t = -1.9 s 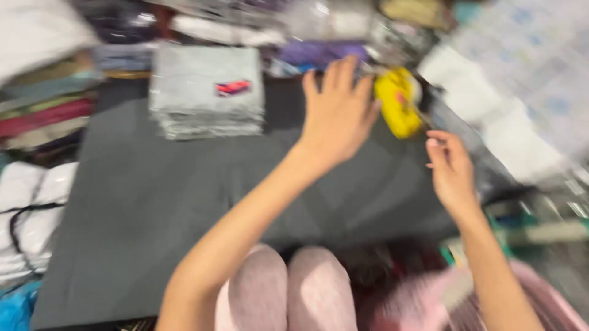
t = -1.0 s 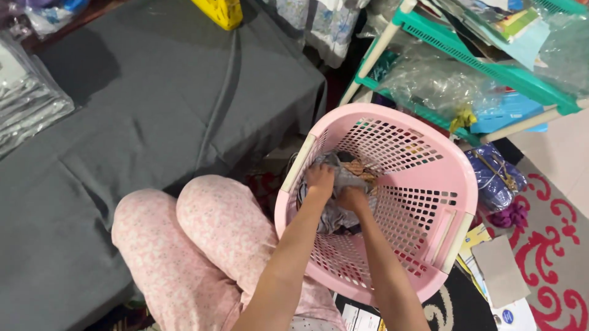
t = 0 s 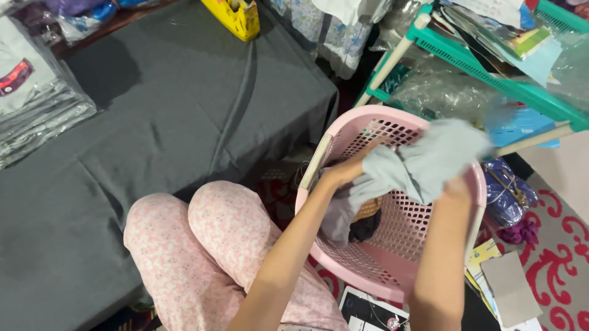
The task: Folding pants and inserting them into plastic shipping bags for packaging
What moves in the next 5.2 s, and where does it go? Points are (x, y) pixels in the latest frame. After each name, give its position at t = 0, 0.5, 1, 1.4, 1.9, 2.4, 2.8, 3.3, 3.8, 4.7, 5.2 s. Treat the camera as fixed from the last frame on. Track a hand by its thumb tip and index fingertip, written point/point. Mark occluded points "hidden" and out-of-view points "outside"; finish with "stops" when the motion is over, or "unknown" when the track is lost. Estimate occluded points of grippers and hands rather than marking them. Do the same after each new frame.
light gray pants with red tag: (425, 162) (375, 167) (182, 125) (210, 224) (232, 216) (171, 231) (136, 187) (65, 178) (69, 190) (156, 172) (130, 183)
left hand: (382, 159)/(387, 141) (371, 159)/(376, 162) (148, 115)/(167, 118) (121, 250)/(19, 214) (70, 225)/(80, 221) (26, 267)/outside outside outside outside outside outside
right hand: (360, 188)/(374, 164) (356, 158)/(360, 131) (220, 132)/(209, 101) (85, 222)/(85, 222) (144, 239)/(123, 216) (142, 275)/(89, 222) (148, 80)/(144, 90) (227, 146)/(227, 137) (249, 186)/(254, 174) (285, 114)/(277, 105) (313, 137)/(305, 131)

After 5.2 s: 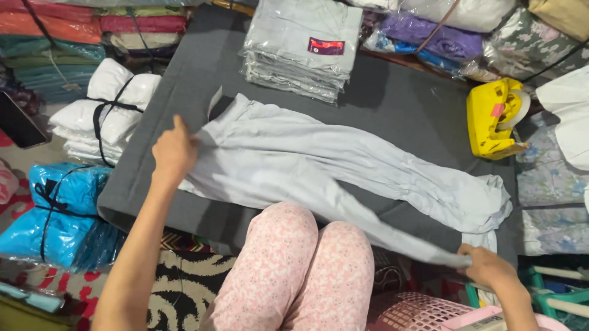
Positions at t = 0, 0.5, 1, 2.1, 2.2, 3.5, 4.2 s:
light gray pants with red tag: (322, 161) (314, 161) (314, 154) (327, 140) (328, 140) (313, 137) (313, 141)
left hand: (193, 139)/(181, 128) (248, 103)/(235, 89) (214, 73)/(188, 69) (217, 76)/(205, 78) (216, 75)/(205, 77) (193, 63)/(188, 45) (192, 160)/(159, 157)
right hand: (465, 273)/(460, 259) (469, 192)/(500, 203) (487, 188)/(489, 192) (458, 173)/(464, 163) (434, 175)/(442, 172) (522, 191)/(545, 179) (558, 202)/(549, 203)

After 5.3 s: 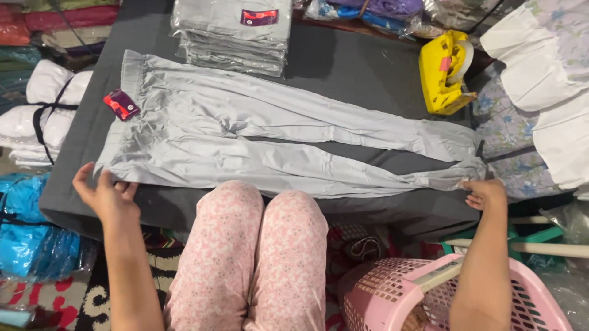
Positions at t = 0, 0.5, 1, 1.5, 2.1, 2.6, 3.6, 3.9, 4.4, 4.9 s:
light gray pants with red tag: (276, 133) (282, 131) (283, 143) (286, 133) (290, 126) (293, 116) (294, 112) (293, 117) (291, 142) (291, 139)
left hand: (110, 174)/(89, 166) (109, 167)/(94, 154) (94, 161)/(77, 144) (132, 188)/(129, 156) (81, 111)/(72, 110) (172, 53)/(154, 23) (217, 134)/(220, 119) (209, 141)/(213, 142) (160, 142)/(159, 125) (153, 74)/(126, 69)
right hand: (461, 183)/(469, 187) (466, 200)/(469, 182) (506, 169)/(504, 169) (471, 180)/(474, 155) (544, 158)/(548, 148) (488, 143)/(496, 155) (521, 145)/(523, 142) (509, 149)/(512, 153) (496, 157)/(501, 162) (495, 159)/(495, 161)

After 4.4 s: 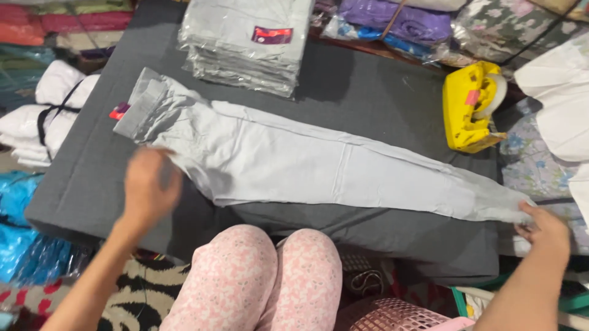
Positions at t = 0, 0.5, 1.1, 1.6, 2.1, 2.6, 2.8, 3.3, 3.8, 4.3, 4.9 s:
left hand: (174, 173)/(174, 157) (173, 97)/(147, 91) (146, 71)/(129, 69) (215, 98)/(222, 94) (281, 129)/(272, 112) (281, 103)/(274, 97) (279, 99)/(274, 94) (215, 215)/(238, 196) (244, 177)/(241, 156) (215, 135)/(211, 121) (289, 187)/(295, 163)
right hand: (521, 201)/(526, 206) (520, 203)/(521, 206) (540, 197)/(542, 205) (524, 202)/(535, 200) (545, 199)/(557, 190) (525, 194)/(531, 192) (536, 192)/(540, 190) (466, 151)/(467, 143) (273, 208)/(283, 192) (315, 176)/(320, 171) (502, 201)/(520, 228)

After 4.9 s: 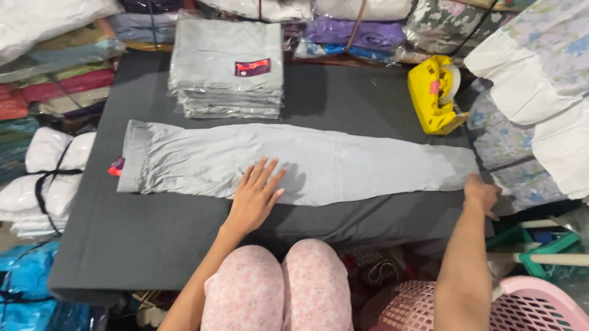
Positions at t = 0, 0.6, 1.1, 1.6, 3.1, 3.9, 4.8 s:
light gray pants with red tag: (299, 164) (289, 158) (273, 159) (272, 162) (230, 163) (240, 165) (292, 167)
left hand: (283, 190)/(284, 167) (297, 174)/(299, 164) (351, 165)/(339, 149) (343, 159)/(343, 146) (157, 157)/(125, 154) (192, 133)/(180, 128) (255, 205)/(257, 175)
right hand: (476, 171)/(497, 192) (431, 137)/(442, 122) (348, 179)/(351, 167) (399, 168)/(418, 171) (273, 176)/(268, 162) (233, 158)/(233, 148) (340, 162)/(346, 151)

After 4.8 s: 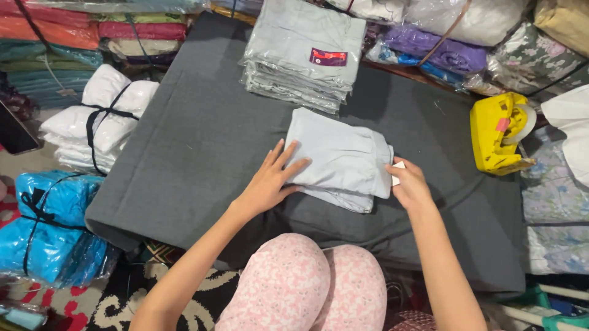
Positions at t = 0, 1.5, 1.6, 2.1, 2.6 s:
left hand: (297, 190)/(307, 161) (300, 171)/(296, 143) (300, 168)/(296, 144) (305, 151)/(291, 128) (306, 134)/(292, 129)
right hand: (386, 168)/(393, 159) (368, 167)/(372, 166) (365, 170)/(381, 166) (366, 170)/(386, 172) (363, 167)/(368, 173)

